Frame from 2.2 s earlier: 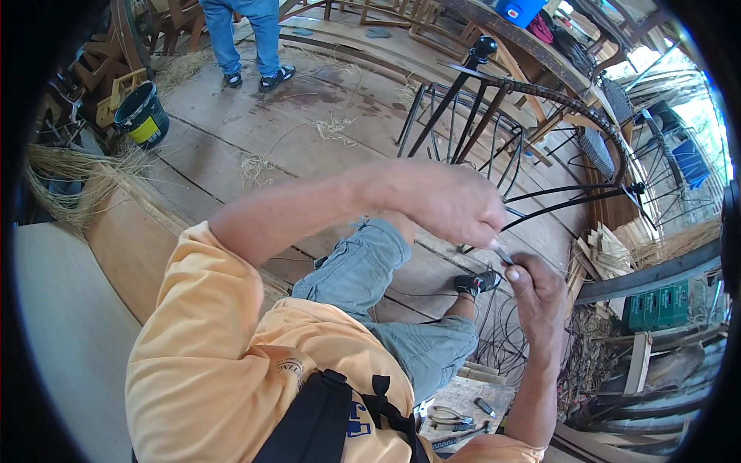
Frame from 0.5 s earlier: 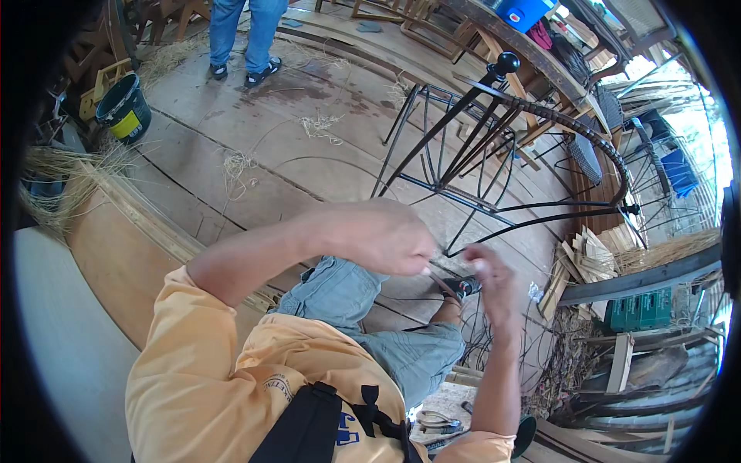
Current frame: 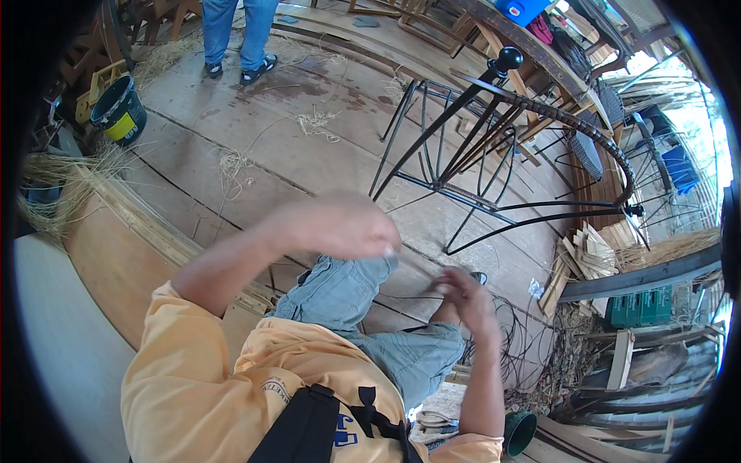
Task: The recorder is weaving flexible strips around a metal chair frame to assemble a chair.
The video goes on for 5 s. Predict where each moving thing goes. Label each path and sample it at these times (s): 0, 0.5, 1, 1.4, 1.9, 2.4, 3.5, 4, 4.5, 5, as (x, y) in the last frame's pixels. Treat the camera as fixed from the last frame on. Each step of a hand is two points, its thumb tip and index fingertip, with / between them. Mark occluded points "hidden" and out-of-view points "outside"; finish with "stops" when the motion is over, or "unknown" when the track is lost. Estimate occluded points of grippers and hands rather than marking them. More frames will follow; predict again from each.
long dark brown weaving strip: (417, 266) (396, 278) (402, 266) (400, 274) (474, 221) (544, 134) (550, 177) (558, 229) (551, 251) (452, 249)
left hand: (387, 248)/(373, 246) (384, 265)/(382, 260) (373, 250)/(365, 248) (389, 264)/(381, 258) (450, 188)/(432, 186) (572, 79)/(557, 73) (493, 118)/(487, 126) (391, 161)/(394, 164) (444, 210)/(446, 214) (418, 283)/(415, 291)
right hand: (446, 287)/(447, 276) (413, 288)/(411, 285) (417, 289)/(416, 282) (407, 287)/(404, 281) (472, 244)/(465, 240) (537, 154)/(522, 157) (498, 127)/(496, 124) (473, 157)/(467, 161) (442, 188)/(440, 191) (443, 210)/(436, 212)

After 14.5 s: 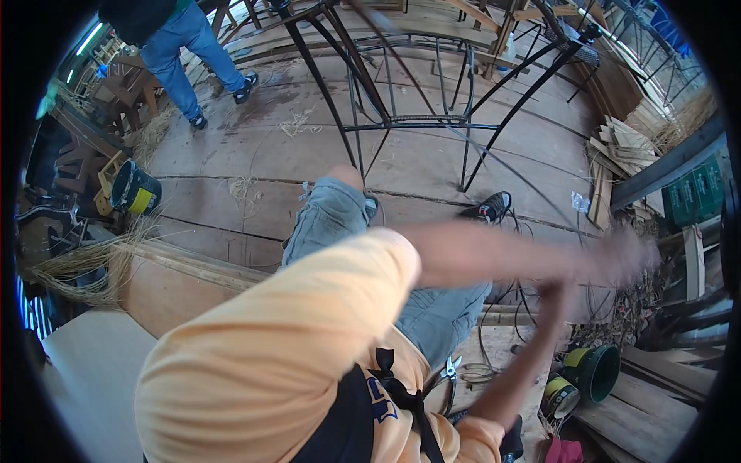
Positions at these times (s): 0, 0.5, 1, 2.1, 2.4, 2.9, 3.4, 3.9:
long dark brown weaving strip: (544, 214) (530, 277) (525, 221) (393, 184) (388, 175) (399, 144) (409, 153) (412, 160)
left hand: (625, 272)/(616, 265) (537, 203)/(533, 189) (545, 289)/(548, 273) (317, 114)/(323, 113) (330, 183)/(332, 181) (379, 132)/(380, 119) (405, 134)/(403, 130) (399, 136)/(399, 128)
right hand: (571, 274)/(567, 265) (666, 394)/(660, 394) (523, 200)/(513, 190) (407, 146)/(404, 143) (396, 141)/(396, 143) (401, 155)/(398, 161) (411, 161)/(407, 165) (411, 167)/(406, 171)

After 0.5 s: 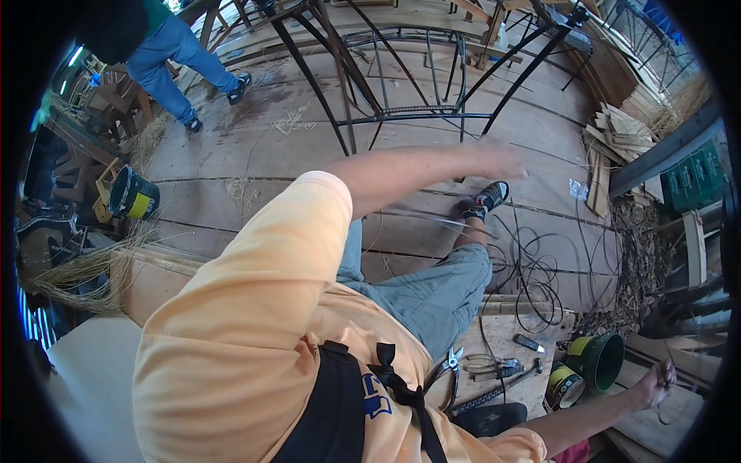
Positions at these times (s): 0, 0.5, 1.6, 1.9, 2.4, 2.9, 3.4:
long dark brown weaving strip: (527, 260) (517, 203) (382, 174) (378, 166) (387, 134) (398, 142) (401, 149)
left hand: (530, 185)/(525, 171) (542, 273)/(544, 256) (299, 110)/(305, 109) (318, 177)/(321, 175) (365, 123)/(366, 111) (392, 123)/(391, 120) (386, 126)/(386, 118)
right hand: (671, 376)/(666, 375) (515, 182)/(504, 174) (394, 135)/(391, 132) (384, 132)/(384, 134) (390, 145)/(387, 151) (400, 151)/(397, 155) (400, 156)/(395, 161)

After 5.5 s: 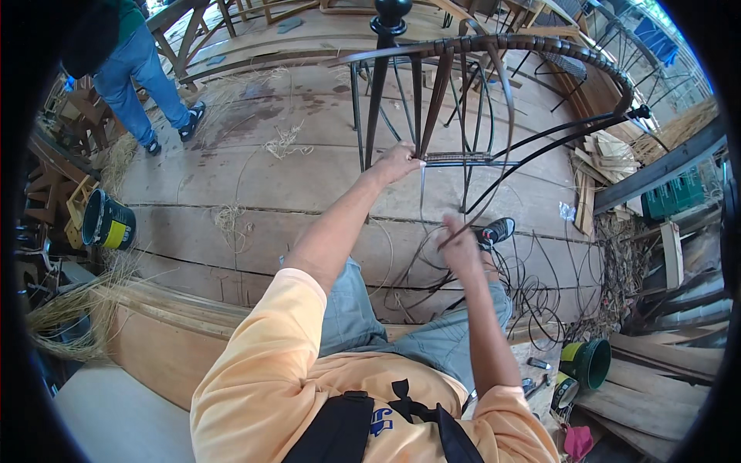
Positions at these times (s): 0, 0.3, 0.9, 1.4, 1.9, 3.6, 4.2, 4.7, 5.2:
long dark brown weaving strip: (457, 235) (444, 231) (455, 222) (445, 219) (484, 241) (516, 226) (492, 232) (432, 210) (526, 219)
right hand: (434, 231)/(445, 215) (473, 52)/(479, 28) (539, 319)/(540, 324) (475, 45)/(475, 34) (519, 248)/(517, 258) (581, 326)/(582, 324) (572, 318)/(580, 308) (444, 206)/(437, 184) (662, 337)/(666, 330)

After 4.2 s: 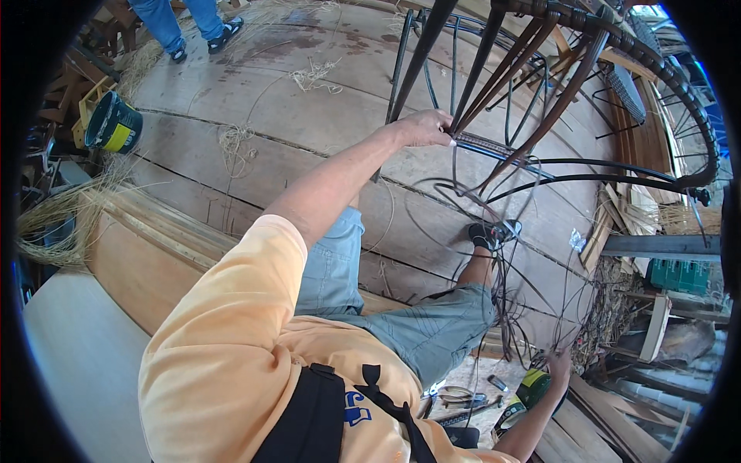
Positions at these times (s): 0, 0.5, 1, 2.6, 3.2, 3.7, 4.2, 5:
long dark brown weaving strip: (504, 237) (452, 192) (543, 239) (462, 207) (510, 267) (504, 249) (487, 210) (456, 209)
left hand: (451, 146)/(450, 138) (453, 147)/(455, 137) (452, 146)/(452, 138) (445, 144)/(449, 134) (441, 140)/(448, 128) (439, 139)/(445, 126) (434, 144)/(441, 124) (435, 221)/(426, 210)
right hand: (547, 352)/(558, 345) (465, 193)/(466, 167) (619, 411)/(625, 405) (476, 222)/(481, 209) (584, 454)/(575, 462) (565, 312)/(574, 305) (506, 207)/(502, 200) (463, 194)/(456, 189)

